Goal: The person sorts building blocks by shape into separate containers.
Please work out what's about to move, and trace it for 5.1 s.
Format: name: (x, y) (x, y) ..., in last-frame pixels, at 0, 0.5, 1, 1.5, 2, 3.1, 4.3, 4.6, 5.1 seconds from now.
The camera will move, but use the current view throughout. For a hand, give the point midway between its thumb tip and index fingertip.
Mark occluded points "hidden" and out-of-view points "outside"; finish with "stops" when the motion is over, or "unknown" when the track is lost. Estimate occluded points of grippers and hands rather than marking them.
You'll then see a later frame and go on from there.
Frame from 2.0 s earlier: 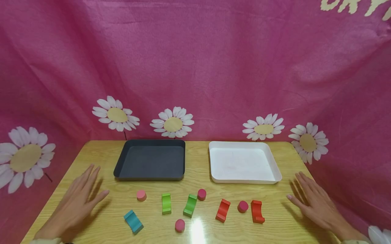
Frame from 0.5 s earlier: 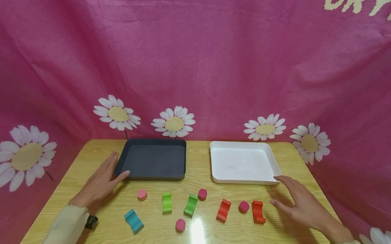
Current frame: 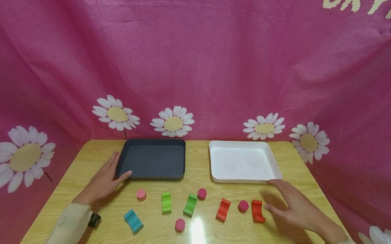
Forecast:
red arch block: (257, 211) (257, 211) (257, 211) (257, 211) (257, 211) (257, 211) (245, 196) (235, 187) (219, 176)
right hand: (264, 190) (259, 197) (257, 202) (255, 207) (255, 208) (255, 208) (243, 192) (235, 185) (222, 174)

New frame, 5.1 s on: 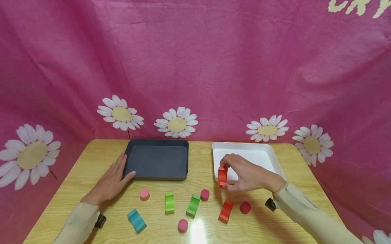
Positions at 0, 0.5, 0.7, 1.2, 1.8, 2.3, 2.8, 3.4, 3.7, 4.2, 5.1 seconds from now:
red arch block: (222, 177) (206, 168) (201, 164) (185, 158) (164, 156) (151, 155) (140, 154) (136, 155) (134, 157) stops
right hand: (225, 175) (208, 167) (202, 163) (187, 157) (167, 155) (155, 154) (144, 153) (140, 154) (139, 155) (139, 156) (140, 152)

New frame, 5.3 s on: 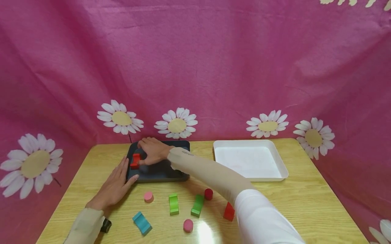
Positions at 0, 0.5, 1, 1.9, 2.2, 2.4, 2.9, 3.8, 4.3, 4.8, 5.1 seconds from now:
right hand: (144, 154) (151, 154) (162, 155) (178, 161) (184, 163) (189, 165) (203, 168) (216, 178) (224, 185) (227, 192) (229, 195)

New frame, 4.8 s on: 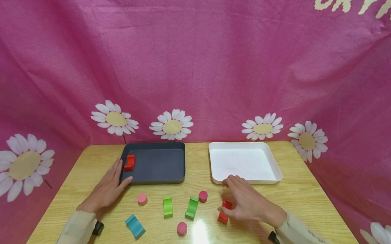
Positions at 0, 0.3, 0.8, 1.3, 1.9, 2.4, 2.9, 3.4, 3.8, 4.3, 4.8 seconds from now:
right hand: (222, 194) (223, 197) (223, 205) (223, 207) (223, 207) (223, 207) (223, 207) (223, 208) (224, 209) stops

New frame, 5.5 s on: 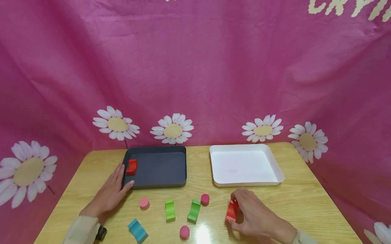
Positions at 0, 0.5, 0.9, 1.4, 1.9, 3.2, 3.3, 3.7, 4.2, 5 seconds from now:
red arch block: (232, 211) (228, 203) (221, 195) (211, 185) (201, 179) (177, 168) (175, 166) (167, 161) (159, 161) (146, 163)
right hand: (231, 207) (227, 200) (221, 191) (212, 181) (203, 177) (180, 166) (178, 164) (170, 160) (162, 160) (150, 162)

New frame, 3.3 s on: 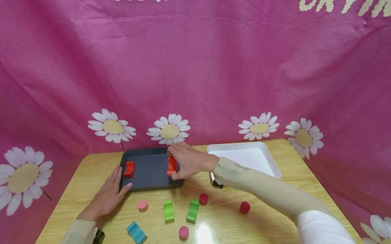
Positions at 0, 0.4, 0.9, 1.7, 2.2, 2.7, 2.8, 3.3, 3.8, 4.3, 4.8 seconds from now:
red arch block: (172, 167) (164, 162) (156, 162) (143, 165) (142, 166) (140, 168) stops
right hand: (175, 164) (167, 160) (159, 161) (147, 163) (146, 165) (144, 166) (144, 167) (144, 167) (143, 166) (142, 163) (148, 164)

